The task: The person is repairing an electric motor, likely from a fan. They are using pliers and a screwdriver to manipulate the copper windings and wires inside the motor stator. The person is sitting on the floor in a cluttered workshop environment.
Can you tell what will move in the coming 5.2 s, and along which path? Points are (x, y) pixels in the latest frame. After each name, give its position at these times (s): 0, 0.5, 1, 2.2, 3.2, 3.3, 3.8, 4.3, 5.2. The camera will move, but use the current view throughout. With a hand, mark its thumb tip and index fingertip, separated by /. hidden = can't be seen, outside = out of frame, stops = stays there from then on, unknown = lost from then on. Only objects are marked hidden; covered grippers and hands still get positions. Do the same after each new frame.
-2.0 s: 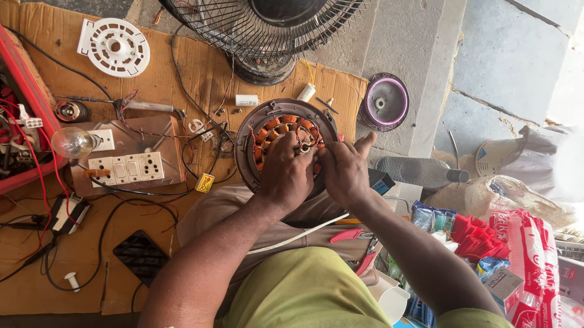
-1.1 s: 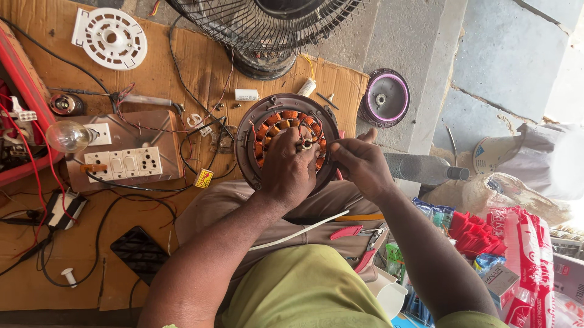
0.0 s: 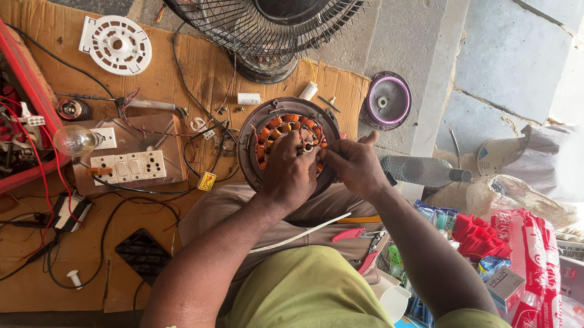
left hand: (314, 154)/(315, 149) (317, 168)/(322, 154) (308, 166)/(310, 153) (274, 158)/(279, 144) (278, 158)/(282, 150) (277, 158)/(281, 150) (285, 164)/(287, 149) (281, 161)/(285, 152) (285, 164)/(284, 144)
right hand: (323, 152)/(323, 154) (338, 153)/(333, 147) (327, 168)/(321, 158) (290, 176)/(291, 158) (297, 168)/(298, 157) (301, 168)/(301, 158) (305, 164)/(299, 156) (291, 168)/(290, 155) (312, 175)/(312, 164)

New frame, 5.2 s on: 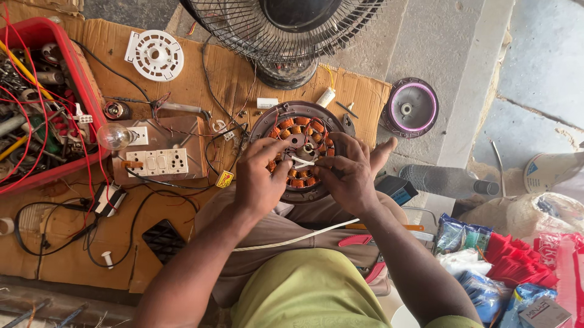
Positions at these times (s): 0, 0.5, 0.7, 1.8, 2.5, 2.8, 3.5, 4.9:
left hand: (289, 161)/(287, 142) (306, 161)/(289, 155) (305, 161)/(286, 152) (295, 166)/(286, 155) (296, 167)/(289, 163) (293, 167)/(286, 162) (291, 167)/(283, 162) (296, 172)/(298, 162)
right hand: (317, 174)/(317, 163) (317, 175)/(318, 164) (319, 174)/(319, 164) (324, 181)/(320, 178) (311, 170)/(305, 179) (316, 167)/(310, 176) (328, 175)/(323, 177) (329, 167)/(322, 158)

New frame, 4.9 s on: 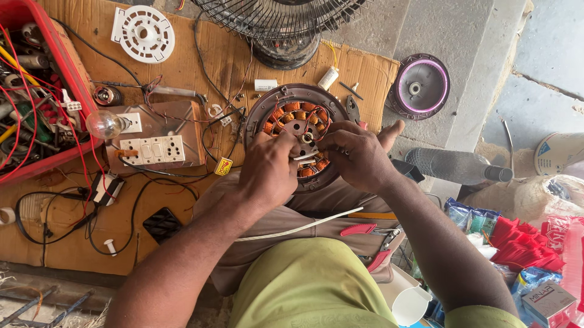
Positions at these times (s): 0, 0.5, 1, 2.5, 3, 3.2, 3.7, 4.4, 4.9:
left hand: (293, 161)/(295, 151) (301, 147)/(288, 148) (298, 150)/(291, 148) (293, 163)/(297, 153) (251, 168)/(248, 159) (269, 173)/(262, 171) (293, 177)/(294, 167) (268, 158)/(267, 152) (293, 216)/(289, 211)
right hand: (329, 155)/(320, 146) (319, 165)/(307, 148) (315, 159)/(305, 152) (331, 159)/(326, 153) (342, 179)/(345, 171) (326, 192)/(330, 183) (295, 204)/(298, 182) (331, 176)/(326, 170) (409, 200)/(413, 198)

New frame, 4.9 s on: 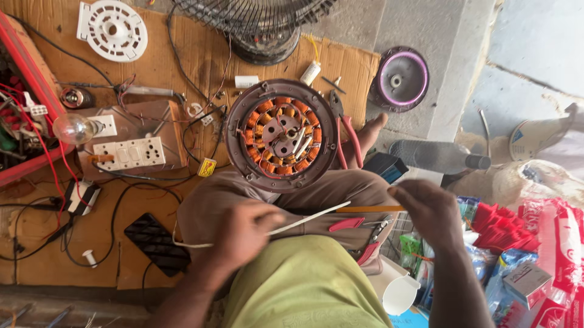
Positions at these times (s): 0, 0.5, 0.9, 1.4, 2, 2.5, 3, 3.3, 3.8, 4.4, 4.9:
long white insulating sleeve: (283, 229) (291, 216) (305, 214) (304, 213) (317, 220) (320, 232) (317, 256) (312, 260) (284, 231) (274, 230) (278, 224)
red-handled wire stripper: (365, 235) (365, 235) (395, 240) (390, 234) (371, 234) (372, 238) (374, 246) (366, 248) (355, 232) (349, 243) (338, 232)
short white sleeve piece: hidden hidden hidden hidden hidden hidden hidden hidden (347, 209) (316, 219) (339, 189)
left hand: (280, 215)/(276, 211) (319, 203)/(320, 195) (331, 203)/(331, 204) (334, 201)/(336, 204) (345, 215)/(347, 219) (347, 222)/(346, 225) (362, 240)/(384, 234) (362, 244)/(386, 232) (335, 224)/(346, 215) (316, 233)/(304, 229) (271, 174)/(270, 165)
right hand: (395, 192)/(399, 189) (386, 237)/(393, 238) (408, 254)/(414, 252) (375, 244)/(377, 233) (343, 249)/(363, 210) (343, 264)/(355, 210) (355, 280)/(349, 221) (348, 261)/(348, 238) (341, 254)/(374, 212) (319, 240)/(311, 228) (337, 200)/(333, 195)

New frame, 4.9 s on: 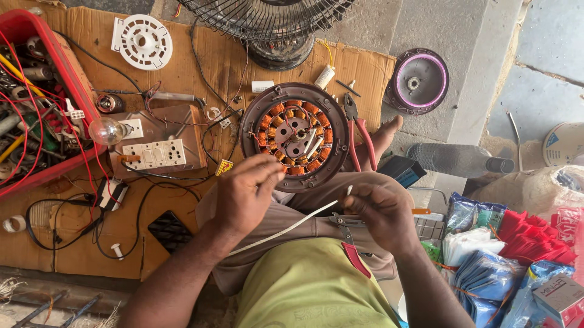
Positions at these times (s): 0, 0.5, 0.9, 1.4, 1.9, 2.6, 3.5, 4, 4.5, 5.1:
fan motor stator with copper windings: (294, 137) (294, 137) (294, 137) (291, 137) (296, 133) (294, 132) (302, 125) (295, 124) (292, 132) (306, 136)
short white sleeve piece: (349, 191) (323, 158) (314, 134) (298, 145) (302, 142) (306, 137) hidden hidden (307, 127) (354, 140)
left hand: (281, 173)/(281, 164) (270, 157)/(272, 148) (281, 168)/(280, 158) (289, 159)/(285, 159) (289, 155)/(290, 146) (285, 144)/(275, 134) (272, 137)/(275, 128) (298, 116)/(301, 107) (314, 115)/(316, 107) (334, 145)/(334, 136)
right hand: (348, 202)/(344, 198) (321, 174)/(320, 161) (303, 155)/(302, 142) (306, 156)/(305, 144) (300, 148)/(299, 149) (317, 138)/(313, 137) (304, 151)/(310, 147) (309, 139)/(307, 143) (325, 148)/(315, 126) (351, 154)/(356, 124)

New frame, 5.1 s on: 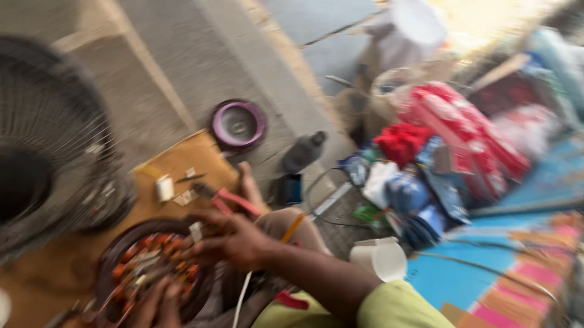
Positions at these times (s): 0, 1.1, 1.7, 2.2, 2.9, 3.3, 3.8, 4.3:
short white sleeve piece: (195, 232) (195, 236) (194, 242) (192, 257) (189, 265) (189, 264) hidden hidden
left hand: (172, 264)/(169, 255) (186, 273)/(184, 267) (184, 272)/(182, 266) (183, 278)/(170, 264) (181, 279)/(173, 271) (180, 280)/(167, 270) (184, 292)/(176, 283) unknown
right hand: (200, 246)/(188, 218) (196, 235)/(190, 219) (197, 243)/(188, 223) (192, 266)/(185, 252) (193, 272)/(184, 258) (188, 274)/(181, 257) (187, 290)/(179, 280) (175, 311)/(174, 305)

